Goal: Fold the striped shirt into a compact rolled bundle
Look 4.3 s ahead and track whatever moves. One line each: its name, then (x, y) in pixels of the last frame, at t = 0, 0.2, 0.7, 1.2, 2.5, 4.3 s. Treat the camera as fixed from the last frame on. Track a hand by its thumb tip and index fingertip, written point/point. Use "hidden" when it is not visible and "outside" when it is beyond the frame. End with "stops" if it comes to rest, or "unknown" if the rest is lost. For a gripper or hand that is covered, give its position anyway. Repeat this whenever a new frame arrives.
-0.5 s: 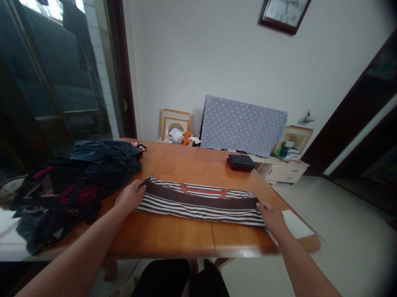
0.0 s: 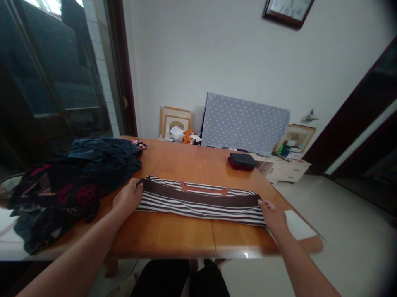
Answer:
brown and white striped shirt: (201, 200) (200, 201) (198, 201) (197, 201) (190, 200) (189, 201)
left hand: (142, 184)/(141, 184) (145, 186)/(141, 185) (195, 194)/(197, 191) (202, 199)/(201, 195) (212, 212)/(212, 197) (208, 214)/(210, 197)
right hand: (261, 201)/(259, 205) (260, 202)/(258, 203) (258, 206)/(258, 202) (259, 207)/(258, 202) (249, 207)/(247, 200) (249, 202)/(255, 203)

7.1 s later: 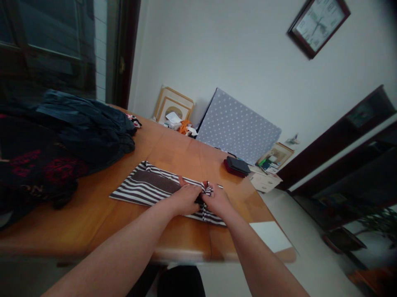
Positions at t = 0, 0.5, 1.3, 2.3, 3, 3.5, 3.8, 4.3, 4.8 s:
brown and white striped shirt: (174, 194) (174, 193) (176, 192) (189, 196) (192, 198) (192, 198) (193, 198) (193, 198) (189, 197)
left hand: (196, 206)/(202, 199) (194, 200)/(203, 195) (208, 200)/(207, 191) (215, 197)/(210, 189) (215, 195)/(206, 196) unknown
right hand: (205, 194)/(206, 188) (207, 200)/(205, 190) (238, 205)/(234, 201) (250, 215)/(243, 211) stops

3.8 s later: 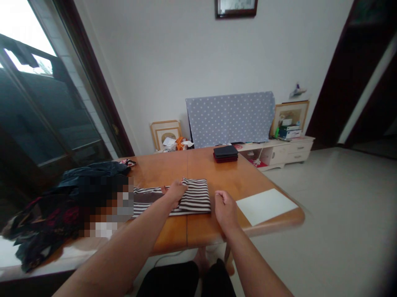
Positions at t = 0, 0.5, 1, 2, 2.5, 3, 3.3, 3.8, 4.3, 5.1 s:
brown and white striped shirt: (166, 201) (166, 202) (163, 202) (172, 203) (173, 203) (177, 203) (182, 201) (180, 201) (181, 200) (177, 201)
right hand: (219, 196)/(215, 194) (219, 196)/(214, 195) (218, 196)/(214, 195) (216, 198)/(215, 197) (215, 198)/(215, 198) (215, 198)/(214, 198) (215, 197)/(213, 198) (215, 197)/(213, 198) (215, 197)/(213, 198) (210, 195)/(214, 193)

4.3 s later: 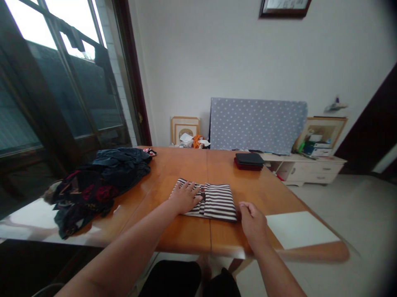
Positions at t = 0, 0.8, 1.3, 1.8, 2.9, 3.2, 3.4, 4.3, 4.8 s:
brown and white striped shirt: (204, 200) (200, 200) (197, 201) (186, 198) (183, 196) (183, 195) (187, 201) (191, 207) (196, 206)
left hand: (201, 199)/(201, 189) (175, 186)/(177, 184) (177, 189)/(176, 184) (171, 184)/(174, 184) (175, 188)/(172, 184) (177, 187)/(174, 187) (180, 195)/(175, 195) (189, 225)/(208, 205) (199, 223)/(211, 207)
right hand: (244, 205)/(239, 205) (237, 202)/(240, 200) (223, 199)/(225, 205) (191, 183)/(196, 186) (206, 206)/(208, 209) (214, 219)/(215, 220) (213, 215)/(213, 215) (217, 220)/(216, 223) (224, 230)/(222, 228)

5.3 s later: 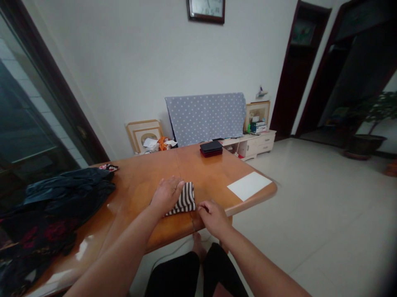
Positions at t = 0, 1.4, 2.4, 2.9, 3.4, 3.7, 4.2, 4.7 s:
brown and white striped shirt: (177, 198) (173, 198) (173, 199) (173, 199) (173, 199) (173, 199) (169, 201) (169, 206)
left hand: (184, 187)/(185, 185) (184, 197)/(186, 184) stops
right hand: (201, 208)/(198, 210) (190, 187)/(188, 190) (195, 206)/(194, 207) (193, 207)/(190, 208) (198, 206)/(197, 200) (192, 210)/(193, 210) (182, 182)/(181, 178) (169, 194)/(176, 185)

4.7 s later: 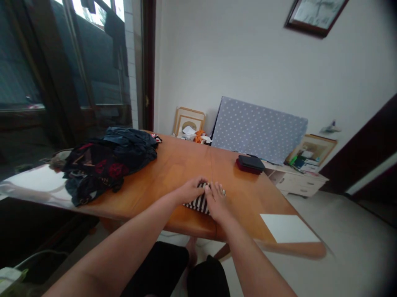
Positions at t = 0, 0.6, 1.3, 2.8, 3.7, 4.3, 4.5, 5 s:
brown and white striped shirt: (202, 198) (198, 196) (205, 198) (189, 290) outside outside outside outside
left hand: (204, 189)/(210, 184) (188, 195)/(195, 187) (198, 211)/(207, 200) (196, 287)/(202, 259) outside outside outside outside
right hand: (207, 188)/(212, 182) (206, 193)/(210, 185) (213, 219)/(210, 198) outside/(221, 234) outside outside outside outside/(228, 282)

